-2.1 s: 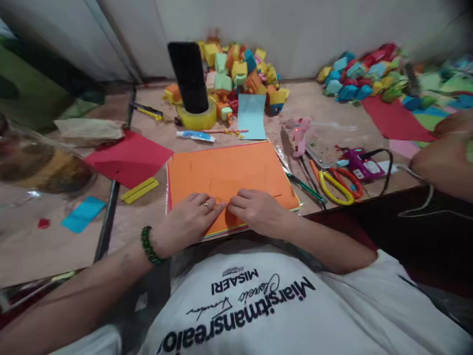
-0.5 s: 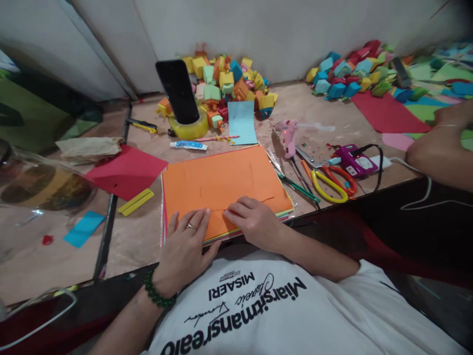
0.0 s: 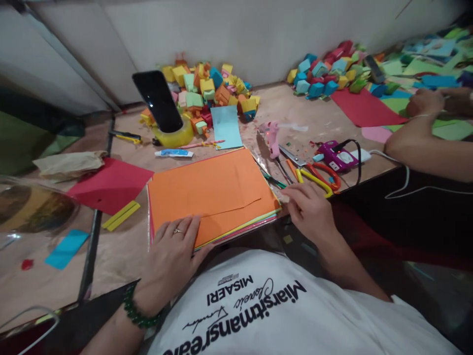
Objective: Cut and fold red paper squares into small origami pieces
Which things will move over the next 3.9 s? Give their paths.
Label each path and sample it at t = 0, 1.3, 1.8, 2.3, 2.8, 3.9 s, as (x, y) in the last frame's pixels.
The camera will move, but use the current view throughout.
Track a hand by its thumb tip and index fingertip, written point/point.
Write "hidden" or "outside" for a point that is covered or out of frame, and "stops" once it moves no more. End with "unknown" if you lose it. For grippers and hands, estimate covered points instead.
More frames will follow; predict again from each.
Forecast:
small orange paper sheet: (211, 200) (218, 178) (247, 198) (242, 200) (246, 216) (217, 204)
left hand: (208, 239)/(200, 217) (198, 195)/(203, 188) (224, 207)/(231, 204) (228, 216)/(228, 214) (226, 219)/(218, 218) (185, 211)/(186, 203)
right hand: (290, 196)/(279, 193) (280, 204)/(273, 201) (262, 192)/(263, 168) (272, 185)/(274, 167) (256, 209)/(250, 184) (250, 214)/(244, 221)

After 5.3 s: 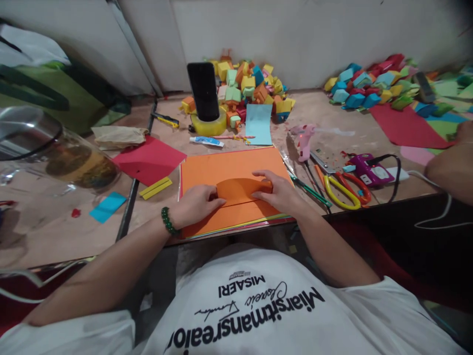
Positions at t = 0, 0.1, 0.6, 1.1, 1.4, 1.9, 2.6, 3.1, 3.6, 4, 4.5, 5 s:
small orange paper sheet: (242, 190) (242, 189) (243, 189) (242, 191) (242, 191) (242, 191) (242, 191) (237, 195) (236, 199) (242, 193) stops
left hand: (225, 199)/(216, 205) (225, 198)/(215, 205) (225, 199)/(214, 203) (223, 200)/(221, 176) (223, 198)/(224, 181) (211, 207)/(228, 201) (209, 209)/(225, 205) (216, 211)/(228, 207) (214, 211)/(228, 209) (223, 218)/(232, 206) (228, 223)/(232, 206) (238, 232)/(230, 206)
right hand: (252, 193)/(251, 175) (252, 193)/(250, 174) (253, 193)/(251, 173) (253, 193)/(251, 173) (252, 192)/(250, 173) (253, 192)/(250, 173) (253, 192)/(250, 174) (238, 206)/(231, 207) (244, 210)/(249, 214) (263, 203)/(256, 207) (268, 207)/(258, 205) unknown

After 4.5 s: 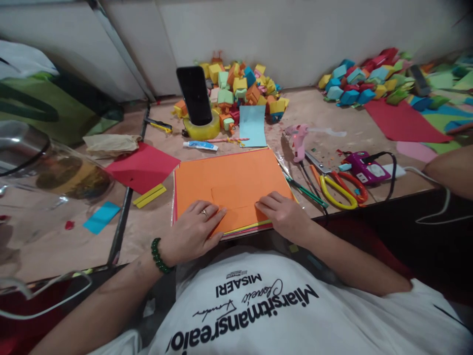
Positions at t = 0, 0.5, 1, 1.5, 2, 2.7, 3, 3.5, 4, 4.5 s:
small orange paper sheet: (236, 197) (238, 197) (241, 196) (241, 190) (248, 195) (249, 197) (249, 198) (250, 198) (250, 199) (246, 198)
green craft knife: (306, 192) (306, 192) (306, 192) (328, 188) (316, 189) (304, 201) (301, 203) (295, 206) (281, 212) (268, 219)
left hand: (223, 230)/(227, 211) (233, 238)/(226, 211) (231, 234)/(225, 213) (244, 209)/(236, 180) (247, 207)/(236, 192) (252, 211)/(263, 196) (252, 211)/(262, 196) (256, 218)/(263, 196) (259, 227)/(263, 196) (254, 215)/(260, 192)

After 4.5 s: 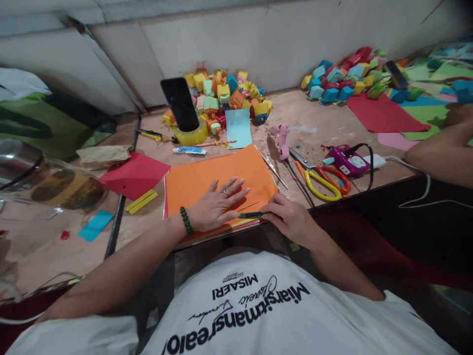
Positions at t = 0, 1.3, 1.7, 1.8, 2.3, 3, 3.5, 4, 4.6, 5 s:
small orange paper sheet: (232, 197) (218, 192) (210, 186) (177, 177) (159, 175) stops
orange paper square: hidden (227, 187) (227, 187) (227, 187) (227, 187) (185, 185) (166, 194) stops
orange paper square: hidden (252, 194) (252, 194) (252, 194) (237, 194) (231, 188) (227, 193) stops
green craft knife: (253, 215) (247, 226) (285, 172) (278, 171) (284, 175) stops
left hand: (241, 213)/(247, 191) (228, 211)/(229, 182) (212, 196)/(211, 169) (194, 189)/(190, 164) (199, 193)/(198, 169) (172, 203)/(185, 204) (225, 220)/(227, 218) (219, 199)/(212, 203) (218, 203)/(212, 203) (214, 203)/(209, 173)
right hand: (264, 213)/(260, 213) (272, 220)/(264, 217) (295, 179)/(289, 175) (289, 180)/(284, 176) (248, 207)/(245, 198) (261, 204)/(254, 207) (252, 206)/(248, 209) (238, 193)/(247, 180) (236, 197)/(237, 172) (226, 190)/(232, 180)

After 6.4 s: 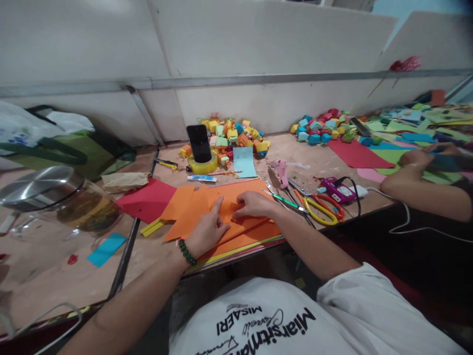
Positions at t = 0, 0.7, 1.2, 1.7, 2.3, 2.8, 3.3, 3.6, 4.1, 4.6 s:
orange paper square: (235, 219) (237, 197) (250, 198) (250, 200) (255, 200) (256, 198) (251, 202) (250, 203) (245, 209) (246, 221)
left hand: (228, 225)/(224, 198) (242, 199)/(242, 198) (248, 188)/(244, 189) (244, 190)/(238, 193) (241, 194)/(238, 196) (239, 196)/(237, 200) (236, 192)/(226, 194) (238, 191)/(226, 192) (235, 193)/(223, 195) (227, 216)/(222, 220)
right hand: (232, 217)/(241, 210) (244, 198)/(241, 189) (260, 190)/(258, 177) (253, 195)/(260, 187) (276, 180)/(286, 167) (287, 182)/(293, 175) (295, 180)/(295, 180) (293, 184)/(295, 183) (288, 187)/(291, 189) (288, 193)/(291, 192)

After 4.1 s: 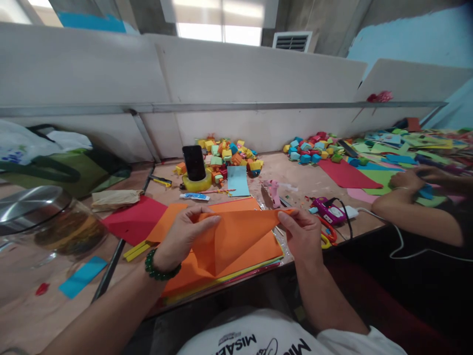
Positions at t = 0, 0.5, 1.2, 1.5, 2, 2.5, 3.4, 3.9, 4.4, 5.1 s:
orange paper square: (233, 235) (233, 249) (229, 248) (227, 252) (221, 260) (219, 264) (218, 260) (229, 236) (228, 236) (233, 235)
left hand: (223, 218)/(212, 219) (214, 243)/(208, 248) (219, 231)/(208, 233) (218, 234)/(208, 236) (213, 243)/(200, 244) (210, 244)/(199, 247) (228, 235)/(223, 237) (229, 224)/(232, 212) (243, 278)/(236, 252) (240, 297)/(230, 268)
right hand: (276, 213)/(280, 213) (276, 219)/(279, 217) (275, 222)/(277, 222) (274, 222)/(277, 221) (272, 225)/(273, 227) (275, 225)/(273, 225) (233, 232)/(225, 223) (236, 218)/(231, 211) (238, 220)/(232, 214) (231, 259)/(234, 262)

